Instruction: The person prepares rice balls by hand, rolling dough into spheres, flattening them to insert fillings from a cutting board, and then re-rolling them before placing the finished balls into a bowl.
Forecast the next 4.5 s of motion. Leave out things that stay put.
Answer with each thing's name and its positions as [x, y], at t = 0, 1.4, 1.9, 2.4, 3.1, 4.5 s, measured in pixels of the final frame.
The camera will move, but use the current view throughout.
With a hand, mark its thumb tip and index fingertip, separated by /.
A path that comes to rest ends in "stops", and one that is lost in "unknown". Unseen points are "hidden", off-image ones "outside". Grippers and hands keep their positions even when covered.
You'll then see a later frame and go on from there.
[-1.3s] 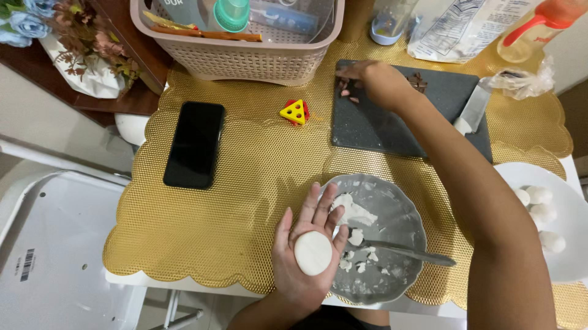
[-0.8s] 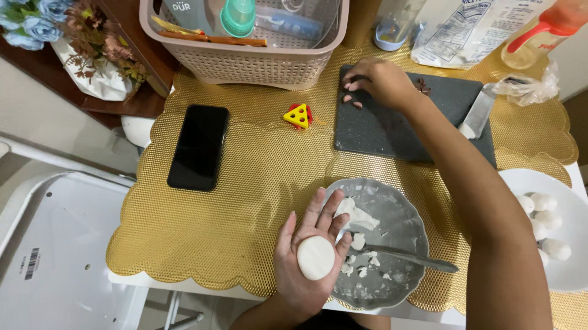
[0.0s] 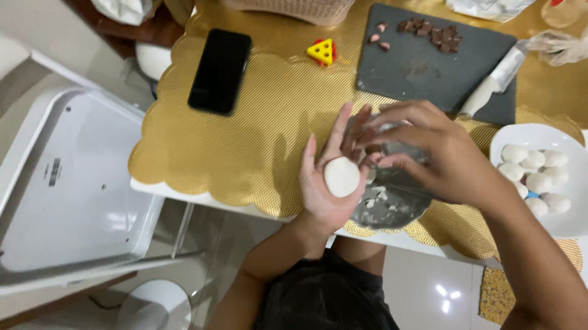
white rice dough piece: [342, 177] [354, 213] [356, 209] [346, 207] [356, 215] [364, 227]
brown and pink chocolate piece: [375, 158] [356, 214] [358, 209] [347, 207] [359, 216] hidden
left hand: [308, 131]/[350, 99] [307, 164]/[365, 125] [304, 164]/[361, 124] [291, 160]/[350, 118] [301, 184]/[349, 126] [325, 161]/[399, 147]
right hand: [382, 167]/[367, 147] [383, 230]/[378, 200] [395, 223]/[378, 195] [417, 241]/[393, 204] [358, 227]/[364, 197] [373, 229]/[378, 218]

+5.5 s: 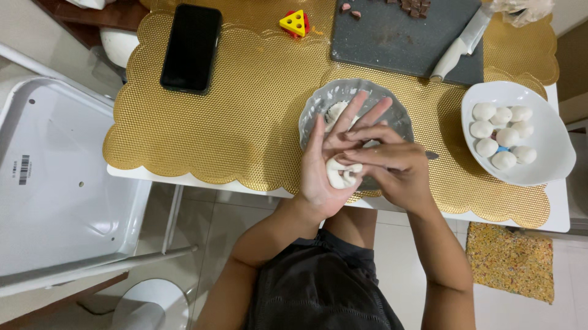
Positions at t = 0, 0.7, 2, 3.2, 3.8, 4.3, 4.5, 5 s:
white rice dough piece: [343, 172] [340, 168] [352, 164] [338, 155] [354, 139] hidden hidden hidden
left hand: [313, 113]/[364, 94] [296, 123]/[336, 85] [333, 135]/[306, 92] [294, 122]/[321, 72] [300, 100]/[346, 65] [341, 102]/[375, 84] [322, 136]/[368, 101] [317, 142]/[399, 106]
right hand: [354, 170]/[353, 156] [344, 182]/[359, 147] [366, 164]/[395, 136] [337, 179]/[341, 146] [352, 155]/[361, 119] [392, 165]/[374, 108] [318, 208]/[306, 162] [307, 229]/[306, 187]

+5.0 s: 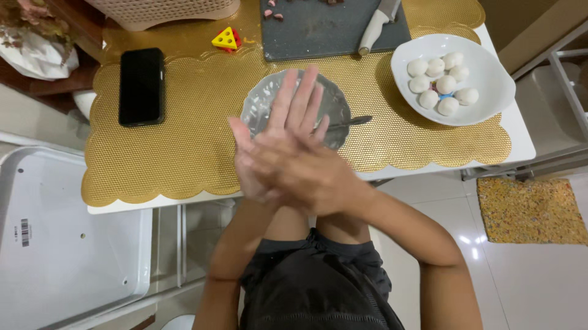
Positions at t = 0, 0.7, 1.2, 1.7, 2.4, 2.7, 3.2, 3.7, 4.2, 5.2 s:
white rice dough piece: hidden hidden hidden [300, 142] hidden hidden hidden [306, 149] [303, 145] [482, 74]
left hand: [235, 120]/[305, 75] [267, 106]/[339, 69] [273, 108]/[342, 80] [261, 101]/[301, 73] [232, 110]/[283, 66] [231, 111]/[290, 70] [253, 103]/[314, 73] [258, 107]/[296, 76] [264, 106]/[292, 75] [342, 62]/[363, 44]
right hand: [259, 202]/[241, 162] [272, 158]/[259, 142] [276, 170]/[261, 140] [322, 139]/[270, 111] [260, 170]/[250, 153] [266, 168]/[254, 152] [266, 163]/[245, 143] [310, 169]/[295, 131] [305, 154]/[299, 129] [490, 71]/[496, 53]

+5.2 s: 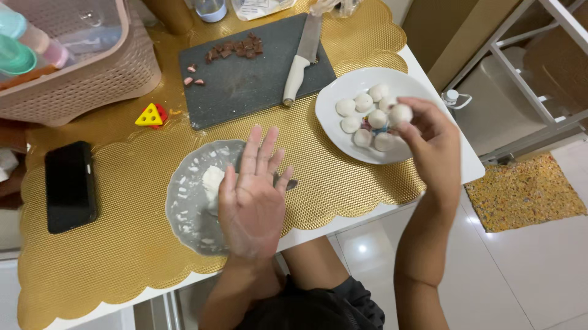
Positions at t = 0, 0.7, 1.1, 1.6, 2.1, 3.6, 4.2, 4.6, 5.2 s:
white rice dough piece: [401, 115] [401, 113] [401, 113] [401, 113] [409, 108] [230, 225] [234, 207] [229, 212] [232, 217]
left hand: [227, 165]/[259, 128] [216, 180]/[226, 131] [171, 195]/[207, 148] [191, 201]/[224, 156] [206, 192]/[235, 147] [177, 215]/[223, 163] [205, 185]/[231, 154] [201, 188]/[230, 155] [200, 192]/[236, 162]
right hand: [398, 121]/[399, 101] [445, 82]/[442, 70] [279, 166]/[266, 150] [404, 106]/[405, 97] [411, 108]/[418, 100] [243, 233]/[235, 203] [242, 214]/[230, 187] [235, 231]/[228, 200] [245, 225]/[237, 207]

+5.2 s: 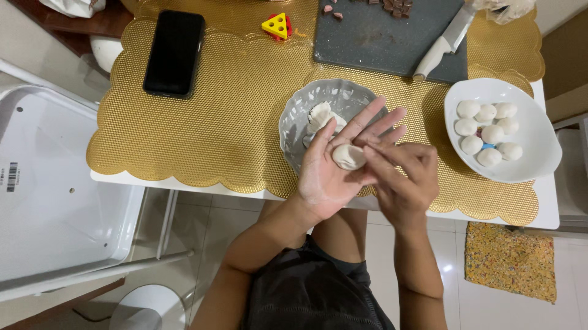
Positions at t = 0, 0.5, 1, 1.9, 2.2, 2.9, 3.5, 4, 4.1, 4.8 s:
white rice dough piece: [349, 157] [356, 159] [360, 164] [355, 150] [342, 147] hidden hidden hidden hidden hidden
left hand: [329, 117]/[382, 104] [334, 117]/[387, 103] [335, 114]/[392, 119] [312, 140]/[356, 86] [315, 106]/[354, 67] [295, 119]/[368, 81] [281, 132]/[375, 98] [295, 105]/[377, 70] [322, 108]/[390, 79] [310, 113]/[388, 88]
right hand: [352, 171]/[363, 150] [360, 169]/[355, 163] [362, 178]/[356, 163] [355, 161]/[369, 139] [362, 152]/[366, 125] [314, 213]/[306, 143] [295, 216]/[286, 169] [299, 177]/[286, 149] [309, 161]/[297, 132] [308, 169]/[294, 147]

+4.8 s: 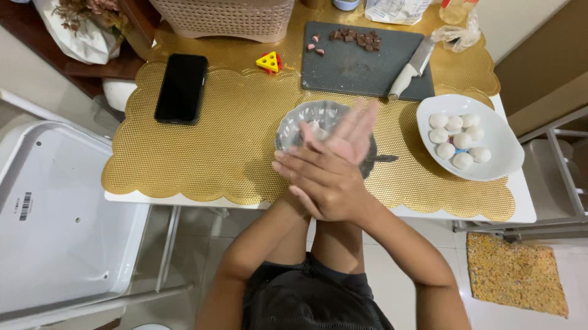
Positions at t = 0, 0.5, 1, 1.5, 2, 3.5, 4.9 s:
white rice dough piece: hidden [327, 159] [316, 162] [319, 165] [333, 157] hidden [471, 124]
metal spoon: [369, 159] [369, 159] [369, 159] [369, 159] [369, 159] [369, 159] [347, 133]
left hand: [297, 126]/[359, 104] [297, 124]/[338, 109] [282, 120]/[327, 96] [284, 120]/[325, 99] [288, 120]/[321, 93] [476, 155]/[484, 143] [316, 130]/[314, 106]
right hand: [298, 171]/[284, 152] [315, 157]/[301, 124] [323, 180]/[328, 143] [315, 184]/[314, 151] [322, 171]/[330, 143] [510, 131]/[519, 110] [365, 138]/[366, 134]

